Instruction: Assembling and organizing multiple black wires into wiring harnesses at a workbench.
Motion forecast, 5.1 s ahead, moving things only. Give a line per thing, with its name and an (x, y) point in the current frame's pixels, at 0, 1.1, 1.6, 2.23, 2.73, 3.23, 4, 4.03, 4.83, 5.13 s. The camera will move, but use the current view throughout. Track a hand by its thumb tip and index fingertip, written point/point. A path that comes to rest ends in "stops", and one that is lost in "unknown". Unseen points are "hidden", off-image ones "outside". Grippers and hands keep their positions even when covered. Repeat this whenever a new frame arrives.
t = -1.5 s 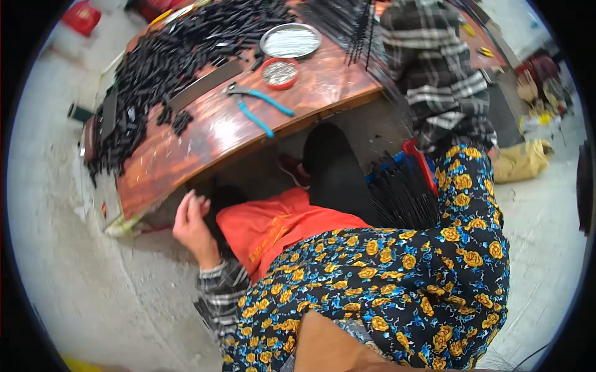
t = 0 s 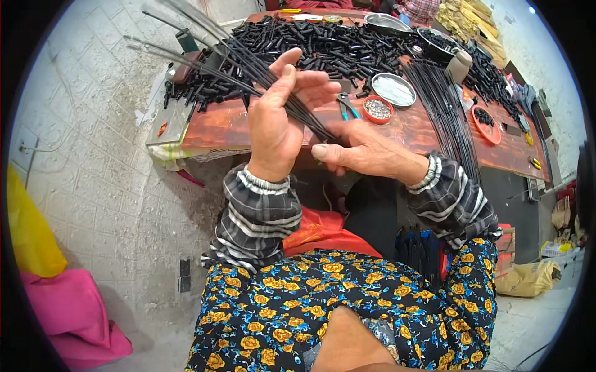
bundle of thin black ribs: (279, 95) (317, 110) (328, 113) (317, 109) (335, 114) (334, 115) (335, 116) (335, 116) (333, 120) (300, 107)
left hand: (285, 66)/(298, 55) (317, 84)/(329, 78) (321, 78)/(338, 73) (325, 85)/(336, 78) (331, 89)/(345, 80) (327, 92)/(342, 80) (333, 96)/(345, 78) (332, 96)/(344, 78) (329, 88)/(340, 83) (303, 83)/(316, 74)
right hand: (314, 151)/(319, 156) (346, 120)/(344, 130) (335, 123)/(341, 123) (362, 100)/(362, 103) (337, 129)/(337, 126) (338, 124)/(337, 134) (334, 135)/(333, 137) (334, 136)/(332, 138) (347, 136)/(355, 146) (359, 111)/(368, 120)

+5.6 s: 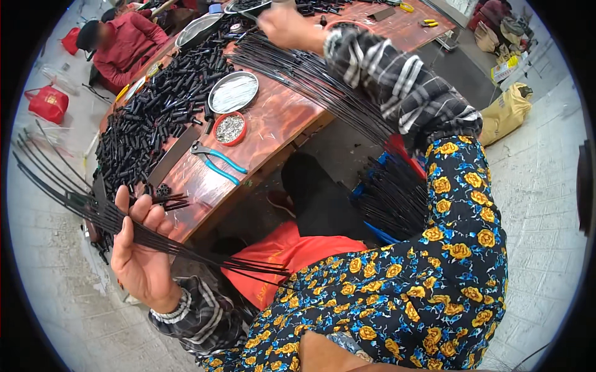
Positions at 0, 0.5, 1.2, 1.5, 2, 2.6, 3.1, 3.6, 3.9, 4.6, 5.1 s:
bundle of thin black ribs: (144, 237) (141, 240) (139, 239) (141, 234) (155, 188) (140, 141) (185, 198) (203, 196) (196, 195) (180, 197) (176, 200)
left hand: (119, 224)/(121, 188) (103, 225)/(103, 181) (96, 223)/(98, 184) (96, 208)/(104, 170) (120, 160)/(129, 133) (105, 108)/(118, 89) (196, 204)/(197, 189) (159, 196)/(155, 170) (133, 172)/(135, 145) (145, 162)/(154, 146) (134, 179)/(142, 165)
right hand: (262, 27)/(265, 27) (411, 69)/(409, 63) (432, 122)/(427, 113) (417, 120)/(410, 116) (195, 208)/(184, 210) (154, 162)/(161, 163) (234, 227)/(239, 222) (250, 222)/(254, 218) (251, 220)/(251, 216) (239, 117)/(238, 113) (242, 82)/(241, 82)

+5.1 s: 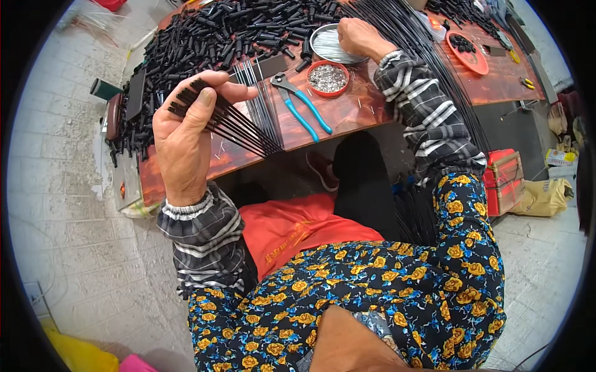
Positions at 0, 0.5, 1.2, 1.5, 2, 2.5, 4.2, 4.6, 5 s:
bundle of thin black ribs: (253, 135) (259, 136) (257, 139) (253, 140) (255, 141) (258, 139) (260, 138) (251, 114) (266, 148)
thin silver wire: hidden (339, 42) (232, 64) (228, 63) (235, 57) (239, 54) (237, 59) (237, 71) (250, 141)
left hand: (206, 89)/(224, 75) (205, 87)/(223, 73) (220, 74)/(238, 64) (219, 75)/(237, 66) (227, 71)/(245, 64) (241, 70)/(258, 61) (246, 74)/(263, 73) (209, 92)/(250, 53) (279, 110)/(261, 78)
right hand: (345, 38)/(344, 37) (345, 36)/(343, 34) (271, 62)/(235, 56) (276, 60)/(233, 58) (290, 41)/(236, 41) (273, 41)/(247, 45) (269, 59)/(255, 34) (253, 148)/(257, 128) (257, 167)/(238, 148)

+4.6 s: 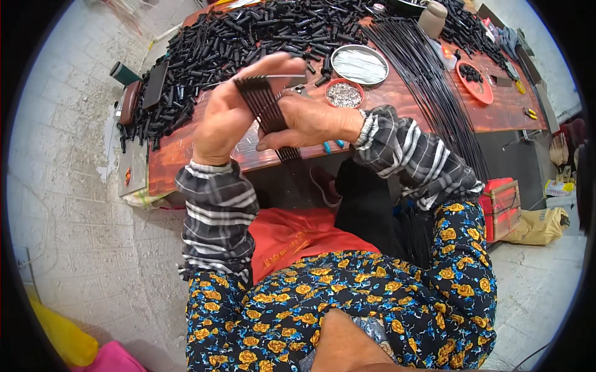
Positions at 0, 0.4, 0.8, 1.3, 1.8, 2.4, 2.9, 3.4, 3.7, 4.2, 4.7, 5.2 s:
bundle of thin black ribs: (273, 119) (279, 154) (287, 167) (289, 170) (295, 167) (291, 163) (293, 170) stops
thin silver wire: (265, 77) (267, 144) (270, 272) (274, 279) (306, 213) (251, 138) (294, 292) (279, 263) (257, 159) (262, 222) (274, 290) (270, 239)
left hand: (243, 91)/(280, 63) (294, 120)/(281, 88) (291, 119)/(282, 89) (294, 116)/(283, 89) (298, 117)/(285, 89) (297, 117)/(281, 90) (298, 120)/(283, 91) stops
right hand: (268, 151)/(274, 134) (271, 169)/(256, 149) (287, 202)/(286, 190) (291, 203)/(286, 190) (360, 66)/(361, 61) (366, 57)/(365, 53) (277, 69)/(276, 62) (272, 75)/(272, 73) (273, 73)/(277, 73) (272, 74)/(274, 74) (271, 73)/(268, 68) (269, 67)/(269, 65)

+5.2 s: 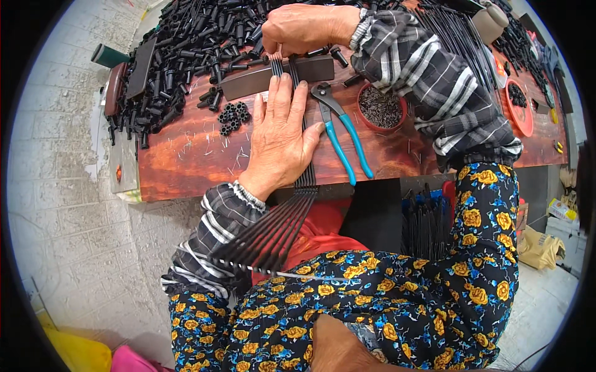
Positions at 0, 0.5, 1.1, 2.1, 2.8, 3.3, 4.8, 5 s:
thin silver wire: (275, 272) (271, 304) (267, 348) (264, 342) (252, 280) (256, 267) hidden hidden
thin silver wire: hidden hidden hidden hidden hidden (385, 48) (295, 57) (291, 58)
right hand: (281, 49)/(281, 45) (282, 49)/(286, 44) (275, 57)/(280, 50) (262, 60)/(270, 52) (407, 66)/(406, 59) (385, 51)/(387, 50) (317, 59)/(298, 56) (323, 57)/(299, 54)

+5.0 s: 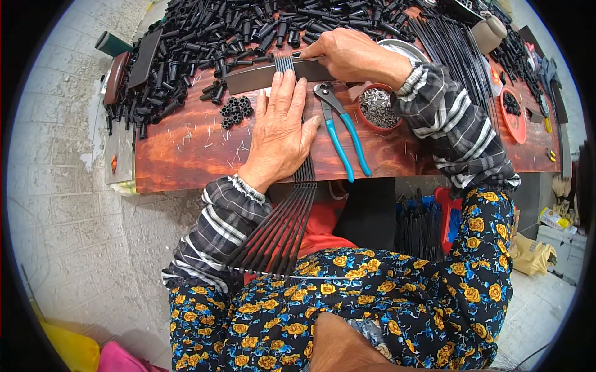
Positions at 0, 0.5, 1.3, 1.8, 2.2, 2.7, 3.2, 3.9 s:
thin silver wire: (298, 58) (298, 55) (294, 56) (292, 56) (294, 55) (291, 57) (302, 34) (397, 64)
right hand: (328, 59)/(305, 55) (326, 51)/(298, 51) (323, 53)/(297, 53) (314, 54)/(295, 52) (316, 52)/(300, 53) (311, 55)/(299, 58) (314, 42)/(314, 36) (402, 73)/(403, 66)

